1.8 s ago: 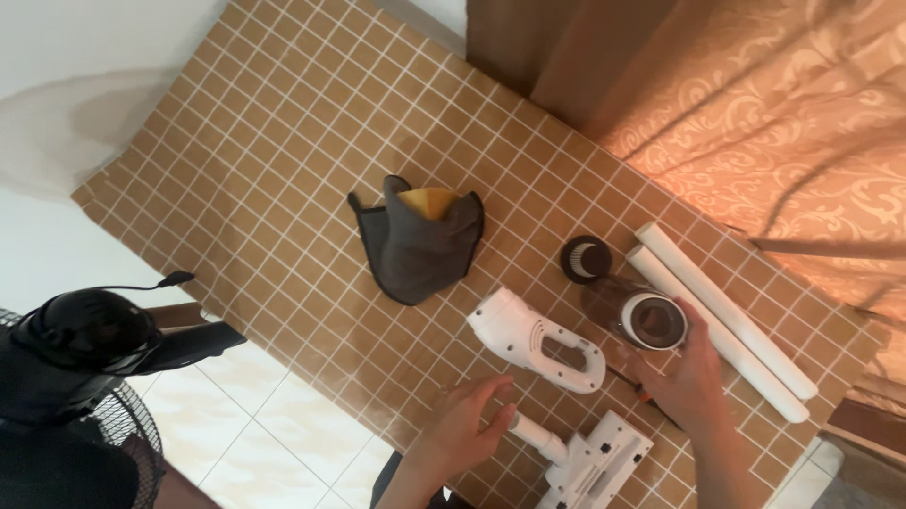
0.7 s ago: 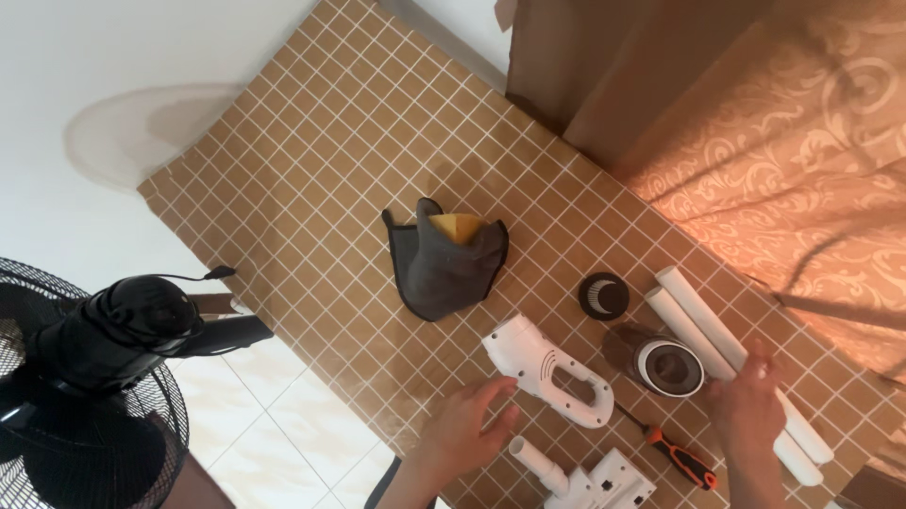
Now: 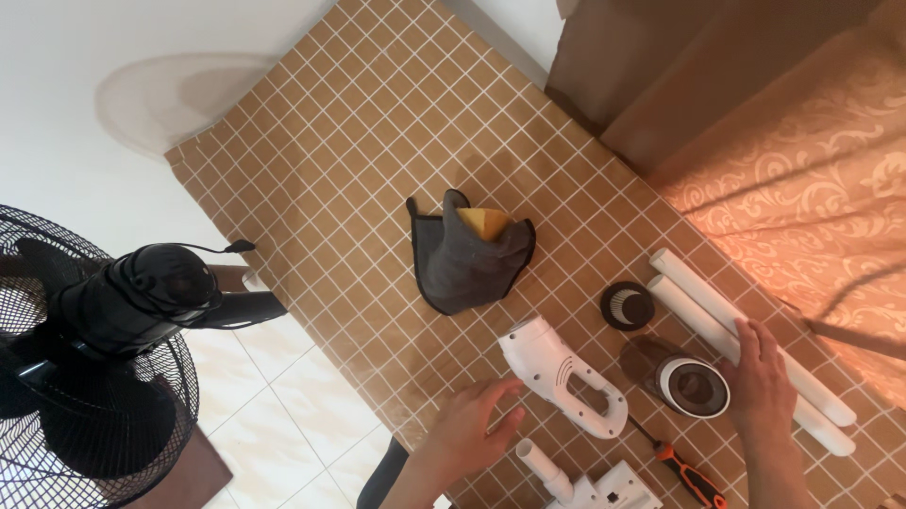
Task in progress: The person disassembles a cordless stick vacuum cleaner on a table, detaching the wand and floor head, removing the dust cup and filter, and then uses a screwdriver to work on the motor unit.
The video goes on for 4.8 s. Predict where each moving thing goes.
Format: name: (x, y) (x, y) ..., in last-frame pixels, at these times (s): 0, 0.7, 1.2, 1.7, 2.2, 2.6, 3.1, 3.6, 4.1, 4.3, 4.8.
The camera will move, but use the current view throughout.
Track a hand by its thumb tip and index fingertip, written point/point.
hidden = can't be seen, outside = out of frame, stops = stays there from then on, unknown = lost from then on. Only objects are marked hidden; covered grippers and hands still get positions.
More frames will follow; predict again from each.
white vacuum floor head: (609, 493) (609, 493) outside (495, 505) (444, 477) (452, 472) (473, 455) (462, 430) (427, 425) (408, 418) (386, 423)
orange and black screwdriver: (682, 469) (682, 469) (682, 469) (682, 469) (682, 469) (681, 471) (678, 473) (650, 447) (568, 456) (528, 447) (500, 455)
left hand: (520, 413)/(518, 385) (495, 437)/(499, 408) (444, 461)/(454, 432) (415, 501)/(434, 465) (436, 485)/(446, 430) (439, 466)/(440, 422) (452, 447)/(446, 400) (452, 426)/(439, 378) (429, 422)/(408, 376) (411, 415)/(389, 371) (385, 412)/(364, 365)
right hand: (716, 355)/(737, 308) (626, 424)/(651, 412) (495, 473)/(515, 425) (463, 492)/(475, 460) (430, 494)/(463, 480) (519, 482)/(535, 467) (634, 462)/(659, 424) (639, 461)/(652, 439) (550, 467)/(564, 440) (507, 459)/(523, 420) (477, 486)/(491, 448)

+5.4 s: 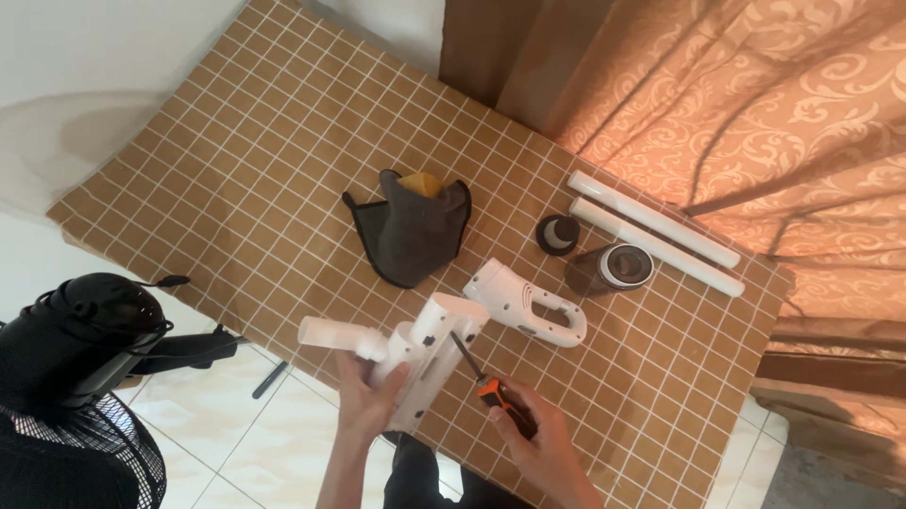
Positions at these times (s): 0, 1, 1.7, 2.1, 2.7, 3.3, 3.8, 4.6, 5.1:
white vacuum floor head: (426, 356) (402, 319) (404, 327) (409, 336) (419, 340) (407, 341) (398, 333) (429, 352) (437, 353)
orange and black screwdriver: (500, 400) (501, 375) (496, 379) (502, 397) (505, 392) (500, 394) (502, 384) (501, 371) (495, 378)
left hand: (404, 367)/(363, 331) (395, 341)/(328, 292) (403, 346)/(332, 298) (410, 362)/(334, 303) (424, 363)/(361, 322) (414, 361)/(347, 317) (401, 354)/(334, 315) (421, 345)/(383, 328) (419, 346)/(357, 328)
right hand: (494, 411)/(494, 379) (498, 392)/(503, 358) (496, 394)/(502, 365) (504, 398)/(484, 389) (501, 406)/(505, 384) (508, 391)/(494, 374) (538, 388)/(506, 387) (509, 395)/(520, 369) (497, 414)/(508, 382)

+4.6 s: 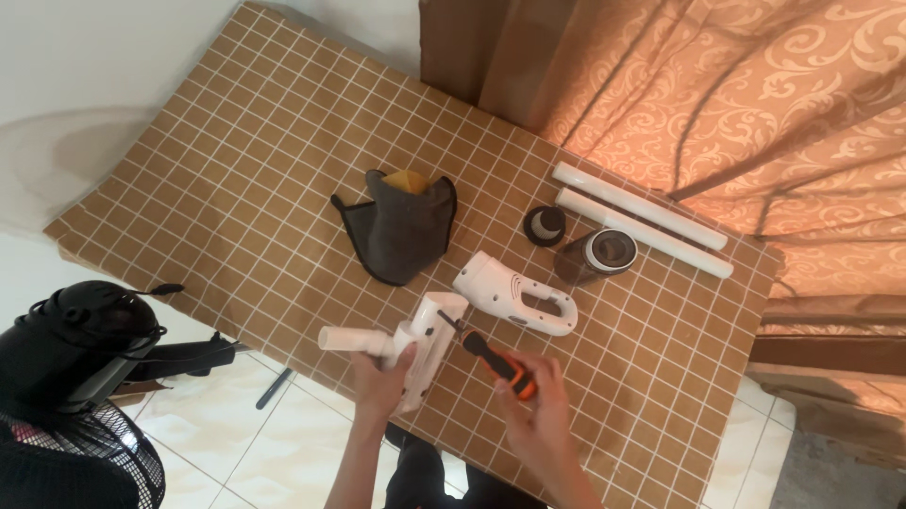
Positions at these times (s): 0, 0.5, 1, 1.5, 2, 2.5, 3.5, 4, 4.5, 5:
white vacuum floor head: (423, 346) (431, 346) (426, 338) (422, 300) (423, 292) (427, 292) (439, 288) stops
orange and black screwdriver: (493, 359) (486, 366) (479, 371) (491, 349) (483, 339) (496, 321) (501, 322) (505, 318) (513, 317) (514, 323)
left hand: (415, 340)/(377, 326) (412, 341)/(350, 325) (430, 349)/(401, 331) (431, 321)/(403, 298) (424, 313)/(404, 266) (437, 309)/(410, 261) (442, 305)/(425, 258) stops
right hand: (502, 383)/(512, 356) (491, 401)/(499, 369) (490, 408)/(496, 377) (518, 359)/(519, 334) (498, 354)/(518, 321) (531, 324)/(528, 313) (547, 327)/(539, 316) (542, 326)/(543, 310) (532, 330)/(546, 304) (529, 345)/(546, 314)

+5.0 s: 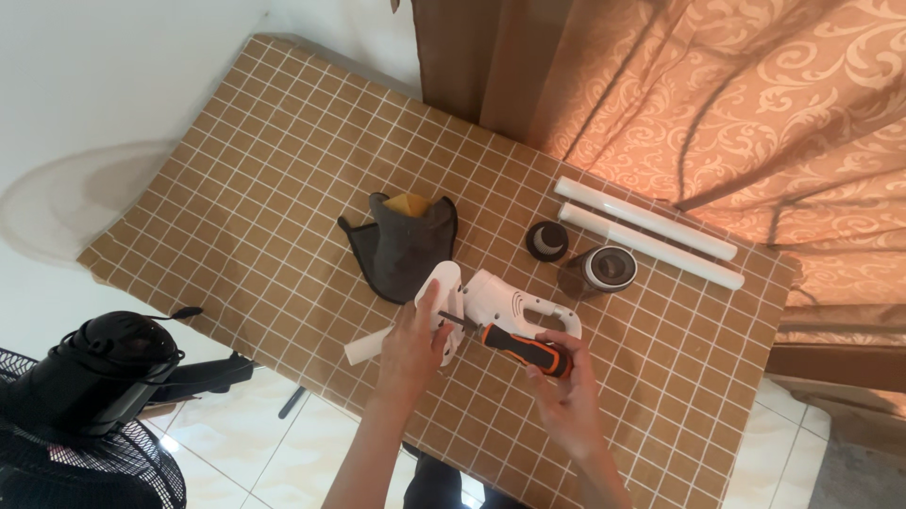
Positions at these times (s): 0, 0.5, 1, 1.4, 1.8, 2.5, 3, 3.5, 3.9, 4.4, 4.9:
white vacuum floor head: (443, 310) (441, 306) (448, 302) (455, 306) (451, 303) stops
orange and black screwdriver: (514, 345) (513, 339) (521, 339) (527, 334) (531, 328) (536, 333) (540, 332) (530, 339) (527, 343) (524, 356) (522, 360)
left hand: (449, 327)/(432, 280) (449, 323)/(430, 277) (454, 322)/(437, 278) (463, 326)/(442, 284) (462, 323)/(439, 282) (464, 324)/(447, 279) (465, 319)/(450, 272) (461, 321)/(449, 276) (459, 324)/(445, 279) (460, 329)/(451, 284) (457, 330)/(451, 285)
right hand: (529, 368)/(546, 335) (535, 357)/(553, 328) (550, 345)/(557, 319) (566, 335)/(559, 318) (558, 336)/(561, 311) (577, 337)/(586, 316) (586, 330)/(572, 342) (571, 340)/(558, 335) (547, 366)/(554, 340) (528, 377)/(547, 347) (529, 375)/(534, 352)

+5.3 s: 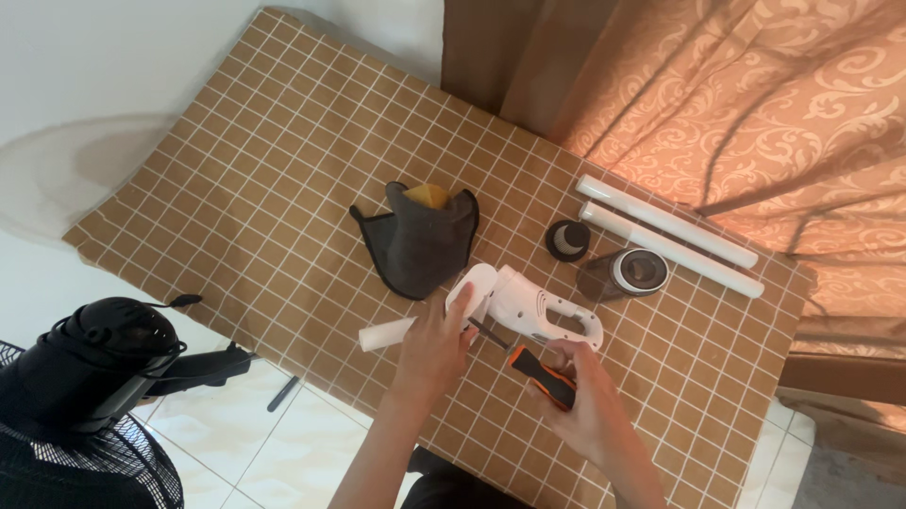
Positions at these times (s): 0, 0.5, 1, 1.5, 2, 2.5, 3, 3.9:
white vacuum floor head: (469, 298) (468, 302) (466, 300) (464, 302) (468, 303) (471, 303) (471, 302) (429, 326)
left hand: (473, 333)/(467, 284) (470, 339)/(464, 290) (468, 335)/(460, 289) (465, 335)/(456, 287) (468, 336)/(461, 289) (471, 336)/(465, 288) (470, 337)/(463, 289) (415, 323)/(378, 309)
right hand: (536, 394)/(555, 345) (540, 384)/(539, 380) (515, 386)/(545, 369) (527, 390)/(533, 339) (524, 391)/(541, 374) (526, 394)/(538, 374) (531, 396)/(536, 371) (536, 400)/(537, 370)

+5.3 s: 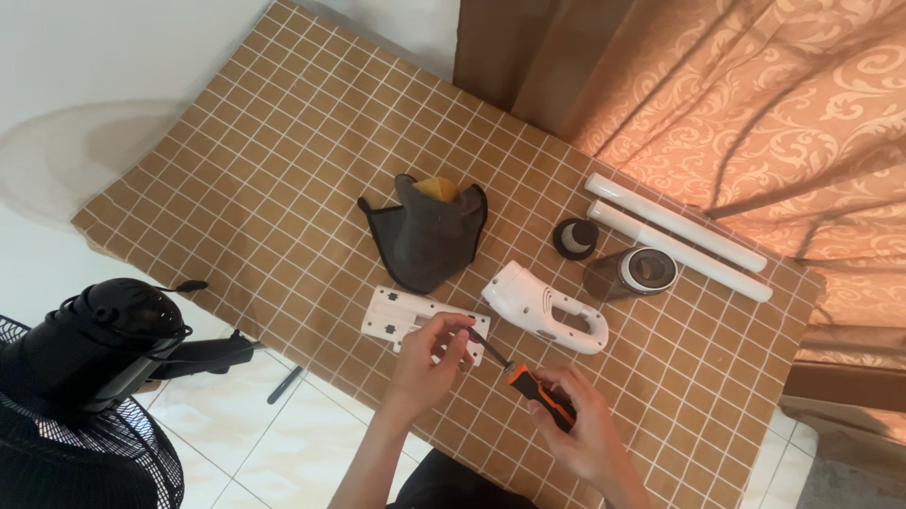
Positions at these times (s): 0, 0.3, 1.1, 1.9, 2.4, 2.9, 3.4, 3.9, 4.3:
orange and black screwdriver: (534, 389) (541, 385) (553, 382) (574, 375) (574, 375) (574, 375) (574, 375) (574, 375) (549, 369)
tiny screw: (467, 328) (474, 324) (515, 355) (548, 370) (639, 342) (653, 342) (662, 339) (649, 343) (649, 343)
left hand: (465, 336)/(472, 322) (459, 327)/(463, 319) (509, 360)/(497, 351) (549, 388)/(547, 366) (551, 383)/(549, 361) (556, 385)/(554, 366) (545, 391)/(543, 372) (497, 394)/(493, 380) (437, 369)/(426, 352)
right hand: (532, 402)/(533, 375) (539, 400)/(543, 376) (541, 391)/(549, 371) (551, 379)/(545, 367) (635, 338)/(631, 325) (646, 330)/(647, 325) (655, 325)/(657, 326) (581, 359)/(581, 355) (537, 379)/(545, 367)

